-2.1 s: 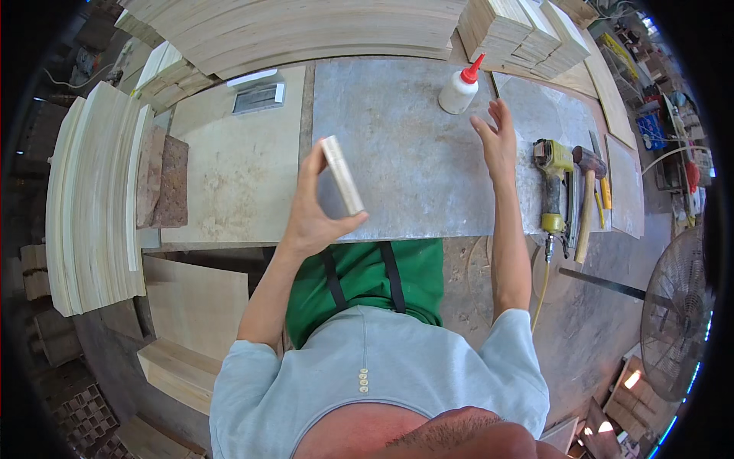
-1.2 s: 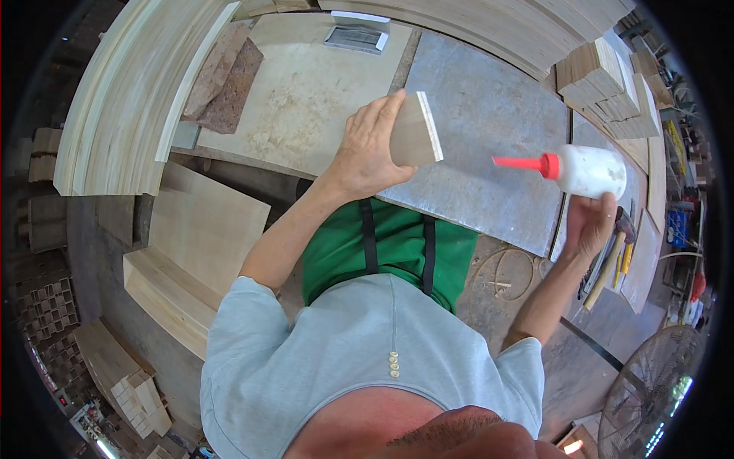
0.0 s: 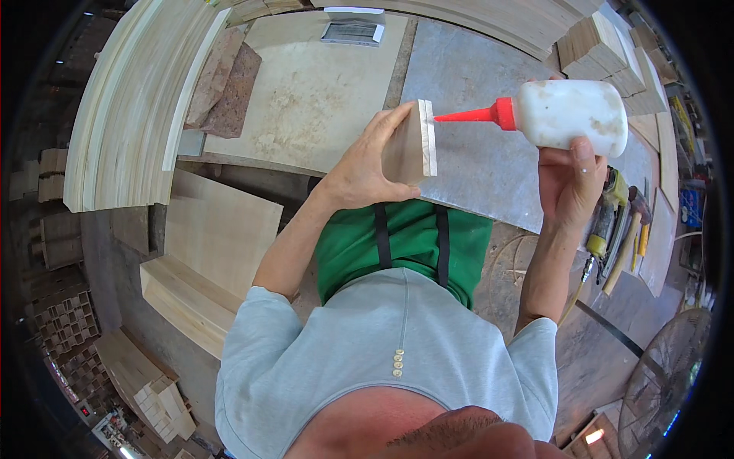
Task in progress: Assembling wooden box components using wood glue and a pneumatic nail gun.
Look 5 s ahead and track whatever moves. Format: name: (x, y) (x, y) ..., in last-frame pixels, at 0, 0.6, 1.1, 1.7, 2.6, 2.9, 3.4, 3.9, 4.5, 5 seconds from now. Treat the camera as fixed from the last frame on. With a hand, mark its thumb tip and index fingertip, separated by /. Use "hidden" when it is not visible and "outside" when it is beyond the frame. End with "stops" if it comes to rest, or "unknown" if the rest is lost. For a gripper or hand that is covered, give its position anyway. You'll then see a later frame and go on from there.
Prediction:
white glue bottle with red nozzle: (562, 116) (546, 116) (546, 118) (545, 122) (542, 169) (560, 164) (552, 178) (556, 143) (617, 158) (628, 157)
short wooden board: (408, 143) (414, 152) (415, 154) (413, 153) (410, 151) (408, 156) (404, 158) (407, 173) (373, 161) (385, 160)
short wooden board: (430, 138) (440, 150) (440, 152) (437, 149) (433, 146) (431, 151) (427, 150) (427, 169) (381, 166) (406, 157)
right hand: (579, 135)/(577, 99) (555, 133)/(570, 101) (560, 131)/(567, 106) (560, 133)/(565, 108) (557, 183)/(566, 144) (573, 176)/(580, 133) (564, 186)/(570, 134) (563, 148)/(572, 115) (612, 147)/(601, 125) (608, 143)/(610, 146)

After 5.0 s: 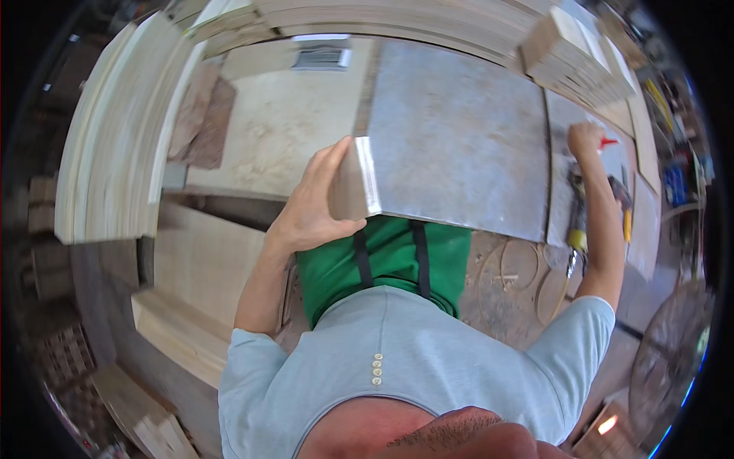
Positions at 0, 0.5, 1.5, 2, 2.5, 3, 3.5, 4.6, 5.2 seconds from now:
white glue bottle with red nozzle: (595, 142) (570, 124) stops
short wooden board: (351, 180) (378, 170) (349, 159) (354, 168) stops
short wooden board: (370, 176) (384, 178) (346, 168) (351, 177) (352, 170) stops
long pale wooden plank: hidden hidden hidden hidden (77, 149) (65, 154) (329, 116) (313, 92) (345, 95)
left hand: (357, 219)/(341, 134) (361, 182)/(387, 144) (132, 131)/(120, 119) (111, 127)/(93, 124) (101, 165)/(85, 151) (63, 173)/(59, 170) (237, 145)/(240, 129) (220, 79)/(218, 75) (240, 106)/(239, 97)
right hand: (577, 133)/(579, 135) (533, 127)/(532, 106) (376, 188)/(369, 149) (380, 183)/(379, 149) (401, 196)/(404, 168) (409, 177)/(410, 153) (560, 111)/(529, 91) (517, 119)/(506, 133) (542, 128)/(516, 113)

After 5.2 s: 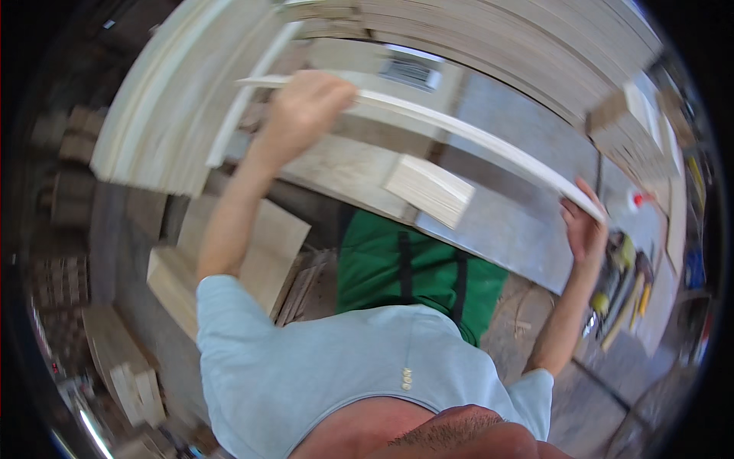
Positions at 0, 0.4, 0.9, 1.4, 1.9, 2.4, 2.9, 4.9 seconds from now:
short wooden board: (430, 189) (430, 189) (439, 190) (441, 195) (432, 183) (427, 183) (516, 210) (547, 191)
long pale wooden plank: (442, 123) (418, 106) (434, 103) (434, 111) (434, 110) (420, 105) (421, 99) (445, 112)
left hand: (343, 101)/(345, 93) (344, 112)/(343, 101) (418, 212)/(439, 175) (422, 219)/(458, 181) (491, 141)/(502, 145) (501, 151)/(508, 148) (505, 146)/(515, 144) (457, 130)/(470, 132)
right hand: (596, 198)/(576, 179) (583, 175)/(577, 153) (582, 161)/(573, 148) (572, 167)/(564, 154) (546, 186)/(543, 174) (453, 221)/(459, 178) (537, 235)/(568, 196) (520, 193)/(578, 162)

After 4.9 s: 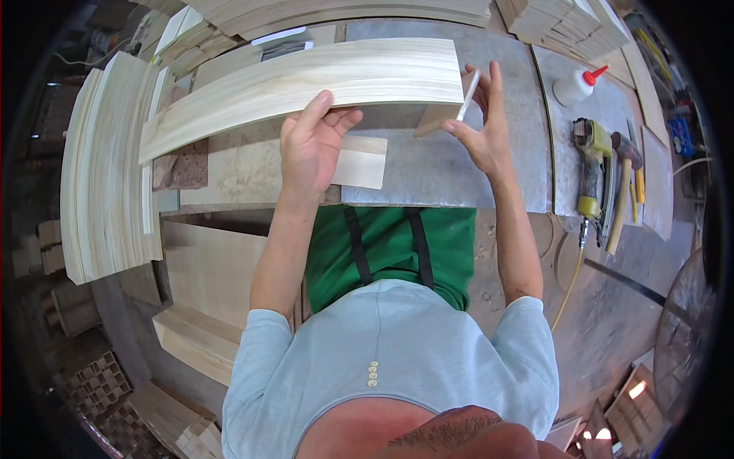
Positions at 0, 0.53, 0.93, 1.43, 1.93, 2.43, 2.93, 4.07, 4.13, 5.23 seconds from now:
short wooden board: (450, 110) (460, 106) (459, 104) (460, 107) (461, 106) (460, 107) (460, 109) (464, 113) (466, 113) (417, 139)
long pale wooden plank: (300, 84) (315, 90) (316, 85) (317, 88) (325, 85) (314, 87) (313, 87) (315, 87) (316, 88) (281, 96)
left hand: (321, 94)/(338, 88) (313, 112)/(327, 96) (308, 112)/(320, 96) (309, 113)/(321, 99) (329, 124)/(343, 118) (424, 132)/(443, 68) (424, 127)/(442, 72) (428, 126)/(452, 83) (429, 126)/(453, 83) (442, 120)/(453, 79)
right hand: (436, 123)/(494, 61) (428, 144)/(454, 62) (422, 142)/(449, 59) (423, 136)/(446, 59) (423, 135)/(445, 58) (420, 137)/(443, 62) (421, 134)/(442, 66) (427, 135)/(445, 67) (429, 137)/(447, 66) (604, 148)/(606, 156)

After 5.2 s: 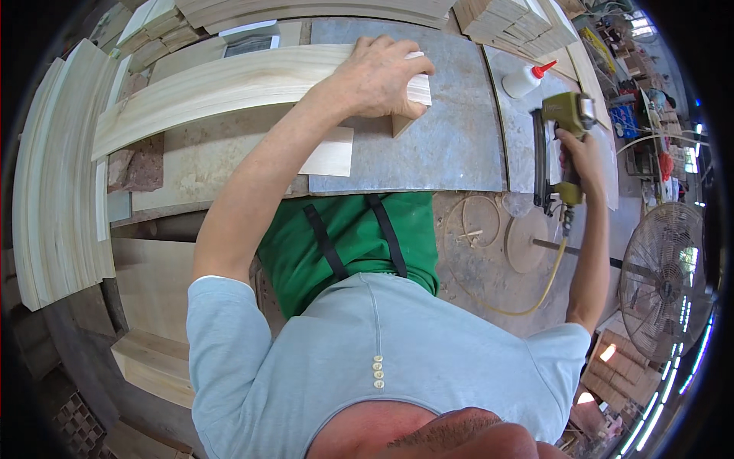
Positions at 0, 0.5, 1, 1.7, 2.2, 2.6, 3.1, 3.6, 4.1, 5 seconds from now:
short wooden board: (405, 118) (409, 121) (409, 124) (409, 123) (420, 100) (418, 98) (419, 97) (418, 98) (416, 99) (413, 125)
long pale wooden plank: (258, 79) (268, 79) (272, 76) (274, 76) (316, 79) (336, 69) (335, 69) (329, 69) (321, 70) (306, 79)
olive-green pneumatic nail gun: (562, 138) (529, 95) (524, 90) (538, 90) (567, 90) (548, 85) (554, 84) (553, 82) (551, 78) (536, 34)
left hand: (416, 107)/(427, 71) (421, 107)/(432, 70) (421, 107)/(433, 72) (419, 107)/(431, 68) (412, 61)/(414, 55) (410, 61)/(411, 64) (414, 63)/(415, 63) (414, 62)/(412, 64) (412, 65)/(411, 63) (413, 65)/(403, 63)
right hand: (559, 133)/(560, 141) (527, 121)/(534, 120) (518, 111)/(525, 108) (521, 108)/(528, 106) (530, 111)/(530, 113) (520, 106)/(516, 104) (524, 109)/(520, 105) (522, 108)/(518, 104) (519, 104)/(516, 102) (506, 59)/(508, 55)

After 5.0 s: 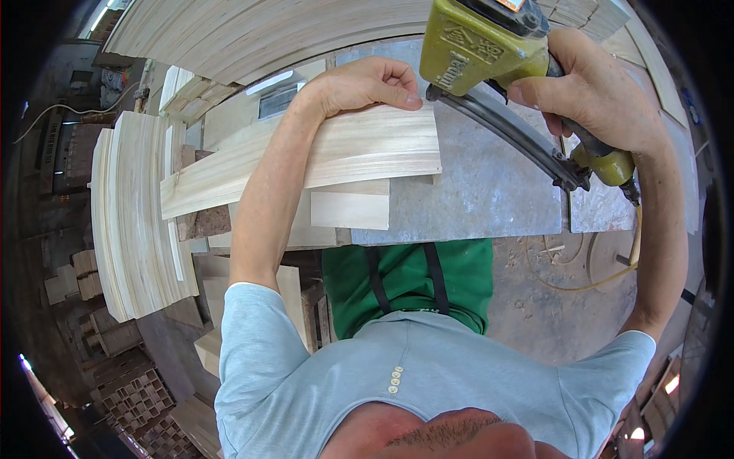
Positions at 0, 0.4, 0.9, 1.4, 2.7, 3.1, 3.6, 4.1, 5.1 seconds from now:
short wooden board: (435, 178) (433, 178) (435, 179) (434, 177) (437, 173) (435, 169) (335, 246) (246, 318) (173, 213)
long pale wooden plank: (312, 153) (310, 153) (314, 153) (309, 151) (313, 145) (298, 148) (292, 150) (146, 250) (257, 145)
olive-green pneumatic nail gun: (505, 75) (480, 70) (474, 76) (505, 105) (574, 129) (607, 159) (578, 167) (573, 177) (553, 222)
left hand: (422, 107)/(415, 102) (423, 108)/(413, 102) (428, 106)/(418, 100) (423, 103)/(414, 99) (428, 103)/(424, 98) (286, 130)/(285, 128) (226, 147)/(227, 147) (128, 259)/(136, 238) (332, 170)/(295, 150)
right hand: (513, 91)/(525, 74) (506, 88)/(514, 62) (512, 88)/(521, 78) (530, 124)/(540, 112) (591, 166)/(596, 150) (600, 170)/(611, 155) (571, 175)/(591, 149) (555, 173)/(561, 150) (468, 208)/(452, 164)

